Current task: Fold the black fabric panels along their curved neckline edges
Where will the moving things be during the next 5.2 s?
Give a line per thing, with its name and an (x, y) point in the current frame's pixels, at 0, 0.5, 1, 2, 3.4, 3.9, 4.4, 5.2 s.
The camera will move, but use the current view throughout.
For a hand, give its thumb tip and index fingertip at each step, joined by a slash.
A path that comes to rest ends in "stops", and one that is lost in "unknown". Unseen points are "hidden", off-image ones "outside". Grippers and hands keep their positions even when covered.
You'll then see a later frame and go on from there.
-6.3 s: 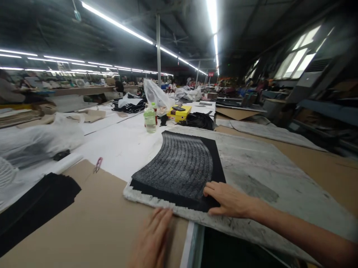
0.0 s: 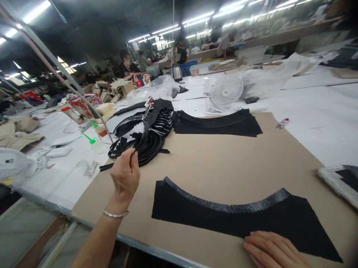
black fabric panel with curved neckline: (229, 222) (229, 222) (224, 222) (222, 219) (222, 217) (225, 218) (240, 211) (270, 204)
narrow black fabric strip: (140, 141) (140, 163) (141, 182) (136, 180) stops

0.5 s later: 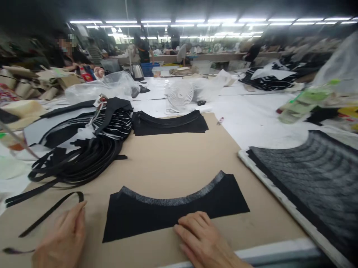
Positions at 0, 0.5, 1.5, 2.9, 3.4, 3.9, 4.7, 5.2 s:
black fabric panel with curved neckline: (175, 212) (175, 214) (169, 215) (168, 212) (172, 212) (185, 200) (191, 190) (196, 202)
narrow black fabric strip: (77, 179) (80, 203) (78, 202) stops
right hand: (183, 240)/(174, 230) (123, 240)/(123, 218) (151, 190)/(155, 186) (163, 188)/(161, 185) (174, 180)/(175, 179) (194, 179)/(197, 178) (198, 165)/(186, 162) (214, 170)/(209, 169)

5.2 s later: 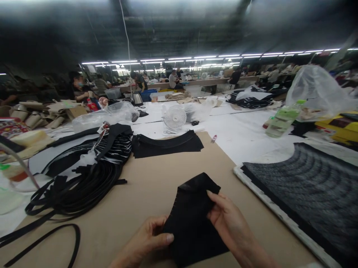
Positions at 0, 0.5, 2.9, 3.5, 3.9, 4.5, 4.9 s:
black fabric panel with curved neckline: (191, 222) (178, 238) (166, 219) (163, 218) (163, 225) (166, 224) (172, 216)
left hand: (176, 239)/(176, 238) (156, 239)/(149, 239) (144, 188)/(143, 193) (113, 183)/(123, 187) (109, 188)/(120, 188) (110, 189)/(122, 189) (119, 189)/(125, 197)
right hand: (207, 190)/(203, 189) (227, 199)/(221, 195) (195, 215)/(200, 224) (199, 225)/(189, 218) (198, 227)/(190, 222) (203, 224)/(197, 226) (216, 216)/(213, 220)

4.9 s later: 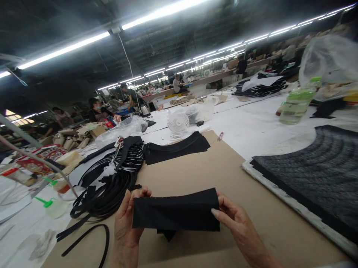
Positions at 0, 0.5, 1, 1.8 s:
black fabric panel with curved neckline: (175, 212) (162, 221) (179, 233) (198, 231)
left hand: (132, 192)/(136, 197) (134, 188)/(141, 192) (145, 182)/(152, 185) (165, 189)/(164, 194)
right hand: (212, 210)/(212, 214) (203, 220)/(197, 203) (189, 243)/(180, 231) (210, 231)/(198, 220)

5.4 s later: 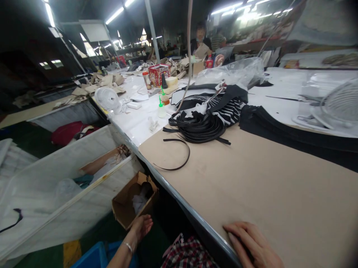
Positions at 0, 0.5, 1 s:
right hand: (232, 235)/(224, 227) outside unknown

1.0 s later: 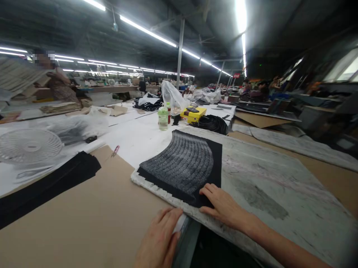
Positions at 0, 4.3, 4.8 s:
black fabric panel with curved neckline: (216, 165) outside outside
right hand: (204, 207)/(201, 197) (115, 207)/(115, 210) (129, 232)/(118, 245)

